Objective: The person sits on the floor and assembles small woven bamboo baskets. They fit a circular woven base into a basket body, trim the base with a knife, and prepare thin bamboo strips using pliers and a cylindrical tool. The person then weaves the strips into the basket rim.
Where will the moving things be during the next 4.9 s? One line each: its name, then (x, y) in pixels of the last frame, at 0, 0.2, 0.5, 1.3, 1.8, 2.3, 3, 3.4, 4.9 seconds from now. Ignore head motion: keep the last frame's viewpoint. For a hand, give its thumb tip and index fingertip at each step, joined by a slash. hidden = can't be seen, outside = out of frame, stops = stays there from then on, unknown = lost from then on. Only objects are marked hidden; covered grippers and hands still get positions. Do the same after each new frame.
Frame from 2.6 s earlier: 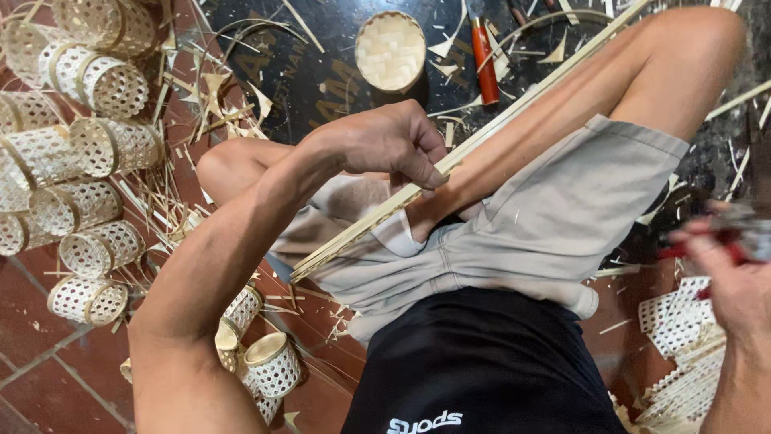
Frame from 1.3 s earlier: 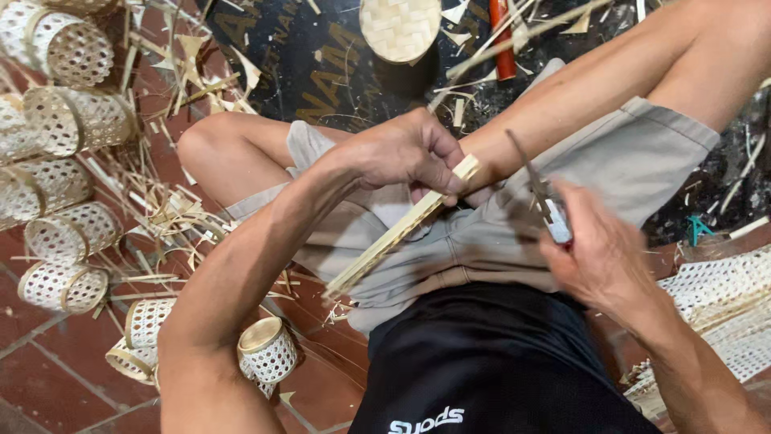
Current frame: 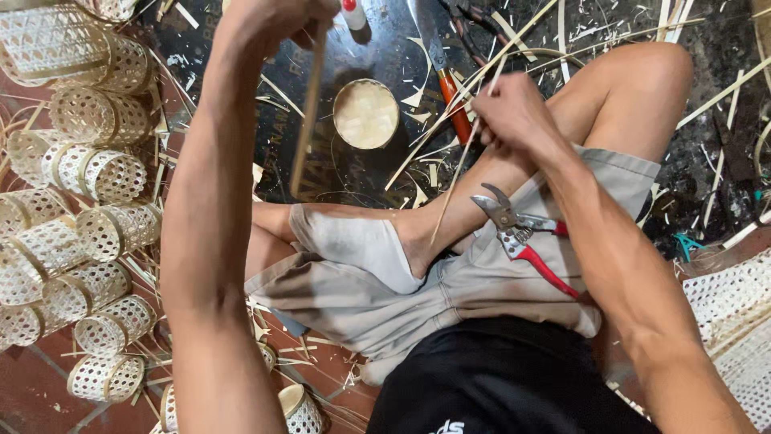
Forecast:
bundle of bamboo strips: (476, 82) (481, 74) (485, 61) (497, 66) (469, 50) (469, 45) (461, 37) (460, 40) (445, 37)
left hand: (339, 3)/(333, 6) (342, 3)/outside (452, 118)/(448, 120) (463, 128)/(468, 124) (453, 128)/(457, 113) (453, 128)/(456, 112) (451, 128)/(461, 119) (443, 119)/(452, 106) (439, 126)/(450, 111)
right hand: (479, 100)/(479, 118) (476, 75)/(480, 96) (484, 67)/(480, 78) (507, 56)/(490, 57) (461, 64)/(461, 66) (455, 88)/(451, 75) (453, 86)/(447, 73) (438, 111)/(435, 93) (434, 120)/(432, 108)

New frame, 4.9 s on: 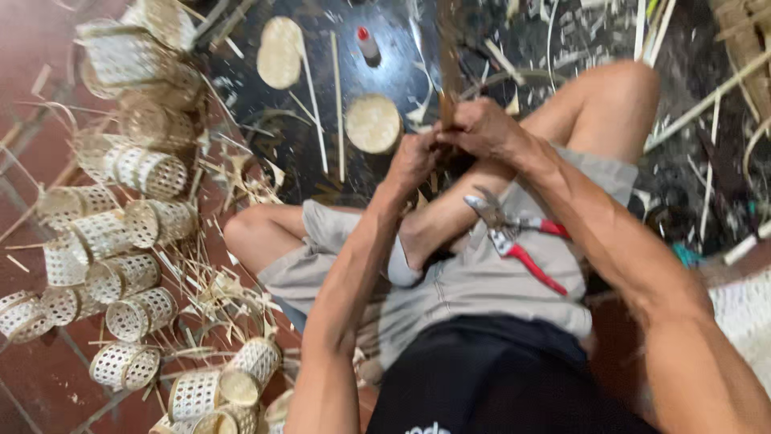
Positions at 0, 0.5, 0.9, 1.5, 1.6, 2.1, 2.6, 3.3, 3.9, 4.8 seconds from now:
red-handled pruning shears: (506, 233) (506, 233) (506, 233) (518, 243) (547, 254) (551, 274) (546, 285) (565, 258) stops
bundle of bamboo strips: (448, 72) (460, 125) (454, 130) (433, 162) (433, 169) (487, 215) (431, 272) (439, 240) (323, 120) (323, 125)
pair of bamboo strips: hidden hidden hidden hidden hidden hidden hidden hidden (416, 95) (519, 61)
left hand: (445, 150)/(455, 137) (459, 176)/(462, 176) (453, 137)/(462, 126) (434, 170)/(441, 171) (430, 180)/(438, 182) (467, 240)/(473, 244) (487, 261)/(491, 265) (465, 194)/(464, 194) (333, 57)/(320, 51) (314, 142)/(311, 135)
right hand: (438, 140)/(436, 130) (457, 113)/(456, 119) (427, 205)/(427, 212) (529, 298)/(545, 236) (560, 301)/(571, 240) (546, 312)/(527, 270) (530, 311)/(532, 291) (442, 241)/(436, 241) (399, 74)/(412, 72) (514, 2)/(515, 21)

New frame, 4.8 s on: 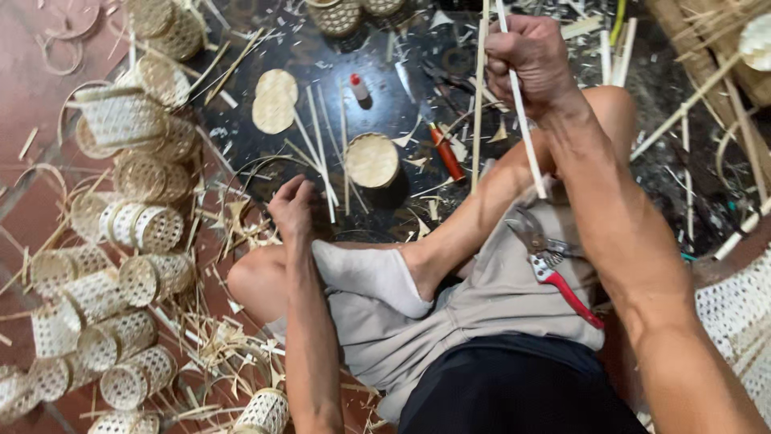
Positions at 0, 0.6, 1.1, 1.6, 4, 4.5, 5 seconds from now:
pair of bamboo strips: (500, 90) outside outside outside hidden hidden hidden
left hand: (307, 178)/(302, 171) (290, 197)/(289, 192) (277, 205)/(277, 200) (277, 207)/(277, 205) (339, 182)/(329, 188) (328, 163)/(323, 170) (331, 167)/(326, 170)
right hand: (490, 40)/(493, 57) outside outside outside unknown

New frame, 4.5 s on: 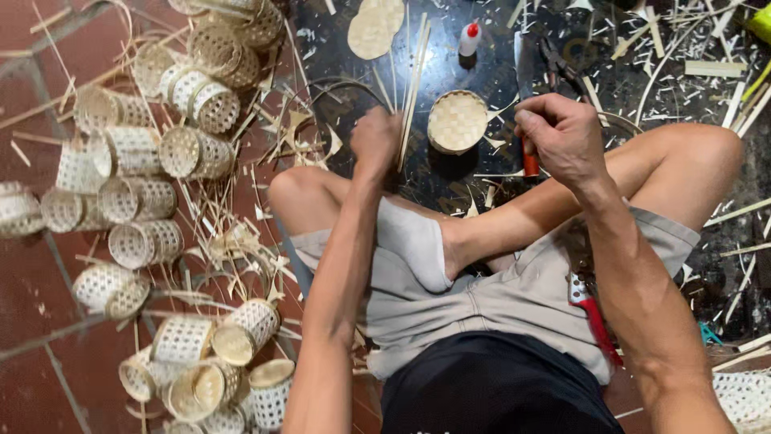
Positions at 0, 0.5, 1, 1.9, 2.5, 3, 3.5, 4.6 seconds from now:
gray plastic pipe: (296, 265) (296, 265) (296, 265) (271, 181) (429, 95) (526, 148) (522, 108) (526, 165)
thin bamboo strip: hidden hidden (464, 101) (464, 157) (588, 213) (502, 273) (402, 188) (490, 278)
left hand: (396, 118)/(386, 123) (395, 123)/(388, 124) (398, 200)/(395, 184) (334, 246)/(318, 213) (419, 192)/(453, 172) (439, 242)/(507, 252) (454, 208)/(467, 192) (462, 249)/(511, 259)
right hand: (522, 112)/(516, 112) (466, 129)/(460, 129) (445, 118)/(439, 118) (444, 165)/(449, 172) (540, 204)/(539, 197) (583, 153)/(562, 174) (463, 157)/(442, 158) (491, 232)/(445, 216)

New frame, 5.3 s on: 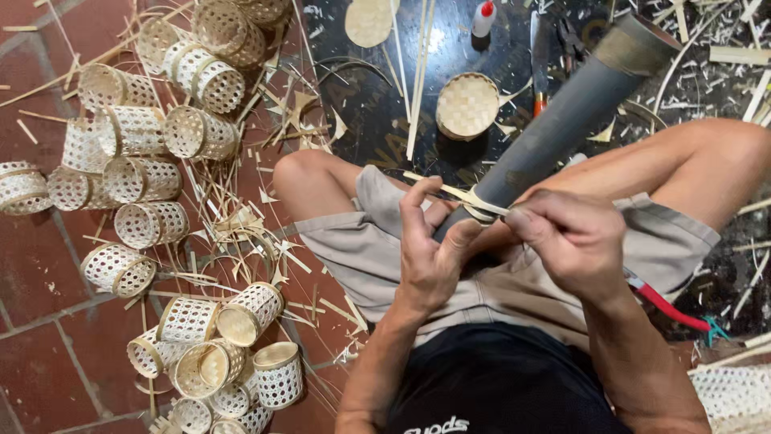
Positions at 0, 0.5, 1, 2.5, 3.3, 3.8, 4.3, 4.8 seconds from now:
gray plastic pipe: (548, 135) (521, 141) (466, 110) (303, 257) (303, 257) (303, 257) hidden hidden
thin bamboo strip: (476, 204) (475, 213) (429, 172) (389, 172) (308, 199) (487, 185) (470, 110) (476, 90)
left hand: (473, 220)/(432, 171) (451, 210)/(461, 157) (423, 189)/(389, 158) (401, 211)/(405, 195) (332, 214)/(349, 203) (372, 182)/(386, 167) (444, 176)/(462, 154) (445, 163)/(457, 144)
right hand: (513, 212)/(511, 216) (483, 211)/(474, 172) (456, 164)/(460, 122) (441, 219)/(425, 194) (425, 188)/(414, 174) (599, 132)/(580, 131) (512, 167)/(498, 156) (492, 157)/(489, 145)

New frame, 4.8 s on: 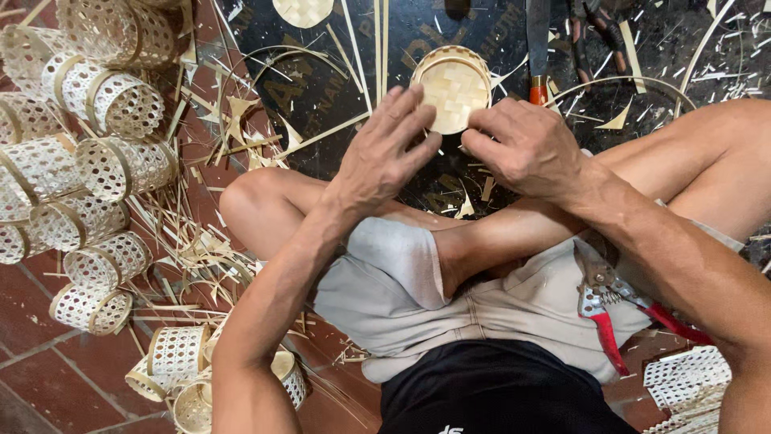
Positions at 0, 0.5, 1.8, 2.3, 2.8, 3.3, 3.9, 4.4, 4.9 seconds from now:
gray plastic pipe: hidden hidden (233, 239) (333, 147) (411, 167) (614, 322) (472, 205) (436, 273) (489, 223)
thin bamboo strip: hidden hidden (380, 136) (560, 188) (570, 247) (485, 267) (489, 255) (450, 241) (444, 264)
left hand: (421, 159)/(433, 135) (343, 199)/(341, 179) (261, 245)/(266, 241) (335, 210)/(387, 167) (386, 237)/(446, 210) (483, 314)/(490, 292) (410, 263)/(461, 249) (448, 265)/(438, 220) (437, 264)/(465, 249)
right hand: (476, 151)/(472, 137) (552, 102)/(552, 81) (374, 134)/(366, 113) (724, 191)/(704, 177) outside (419, 211)/(420, 209) (600, 234)/(576, 229) (481, 257)/(476, 240) (471, 280)/(464, 212)

